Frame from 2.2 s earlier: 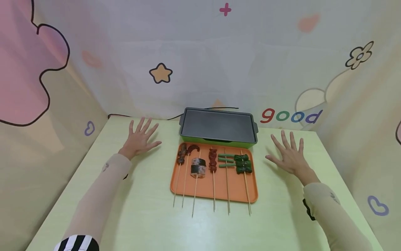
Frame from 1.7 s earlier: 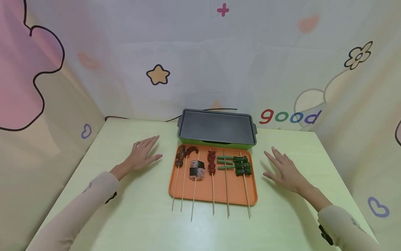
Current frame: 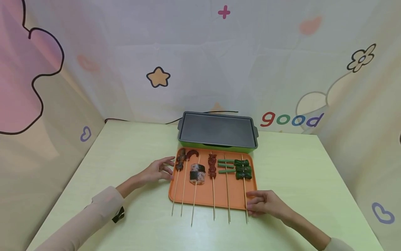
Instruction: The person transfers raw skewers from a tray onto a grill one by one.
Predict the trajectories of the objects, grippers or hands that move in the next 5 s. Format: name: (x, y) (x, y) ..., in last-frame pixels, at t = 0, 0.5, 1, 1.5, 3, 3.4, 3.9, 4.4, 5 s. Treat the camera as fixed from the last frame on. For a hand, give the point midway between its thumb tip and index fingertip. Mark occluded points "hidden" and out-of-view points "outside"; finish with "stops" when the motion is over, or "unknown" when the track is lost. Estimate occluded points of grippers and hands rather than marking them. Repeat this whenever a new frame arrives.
green pepper skewer: (243, 173) (244, 173) (245, 170) (243, 170) (245, 133) stops
right hand: (245, 195) (247, 195) (249, 196) (251, 198) (245, 155) (246, 155) (245, 155) (249, 170) (237, 191)

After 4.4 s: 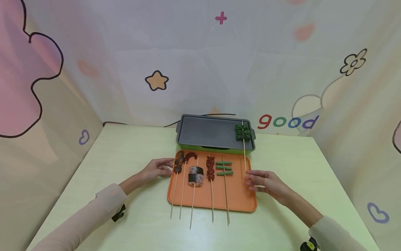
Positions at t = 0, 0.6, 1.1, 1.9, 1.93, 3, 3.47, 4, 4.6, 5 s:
green bean skewer: (224, 173) (224, 173) (224, 173) (225, 174) (225, 174) (221, 161) (223, 139) (227, 128) stops
right hand: (246, 171) (235, 193) (230, 193) (231, 197) (231, 197) (229, 189) (229, 167) (228, 149) stops

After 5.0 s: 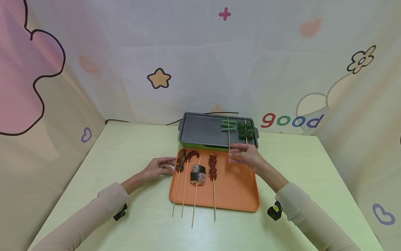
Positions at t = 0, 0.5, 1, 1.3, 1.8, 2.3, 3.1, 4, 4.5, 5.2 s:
red meat skewer: (213, 173) (213, 173) (213, 173) (213, 173) (213, 173) (212, 172) (213, 170) (210, 161) (214, 139) (216, 130)
right hand: (231, 148) (231, 151) (236, 165) (232, 180) (219, 204) (215, 203) (217, 197) (217, 196) (215, 172) (216, 153)

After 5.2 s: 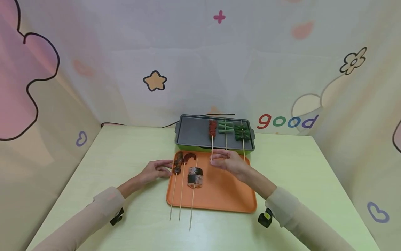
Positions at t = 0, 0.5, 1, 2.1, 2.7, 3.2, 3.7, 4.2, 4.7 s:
brown meat skewer: (177, 167) (177, 167) (177, 167) (177, 167) (177, 167) (177, 167) (177, 167) (172, 163) (166, 143)
left hand: (176, 164) (176, 164) (176, 164) (176, 164) (174, 183) (176, 196) (176, 198) (172, 195) (173, 176)
right hand: (213, 154) (214, 156) (217, 159) (253, 171) (251, 173) stops

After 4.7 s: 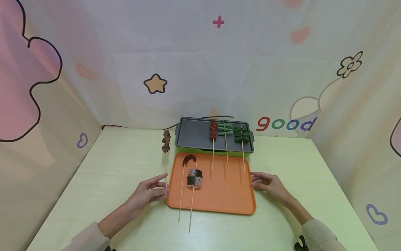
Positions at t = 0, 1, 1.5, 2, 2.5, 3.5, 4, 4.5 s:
brown meat skewer: (166, 145) (185, 131) stops
curved octopus tentacle skewer: (185, 161) (185, 161) (185, 161) (185, 161) (185, 161) (186, 158) (192, 153) (194, 137)
left hand: (172, 178) (183, 157) (183, 156) (181, 182) (182, 201) (183, 199) (184, 198) (187, 180)

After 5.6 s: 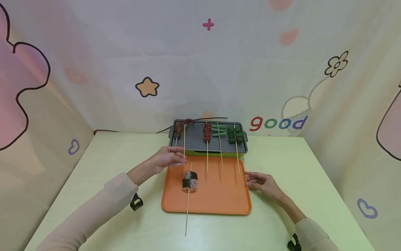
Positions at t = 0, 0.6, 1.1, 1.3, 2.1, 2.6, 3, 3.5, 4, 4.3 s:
left hand: (187, 152) (187, 154) (185, 154) (182, 155) (186, 210) (191, 210) stops

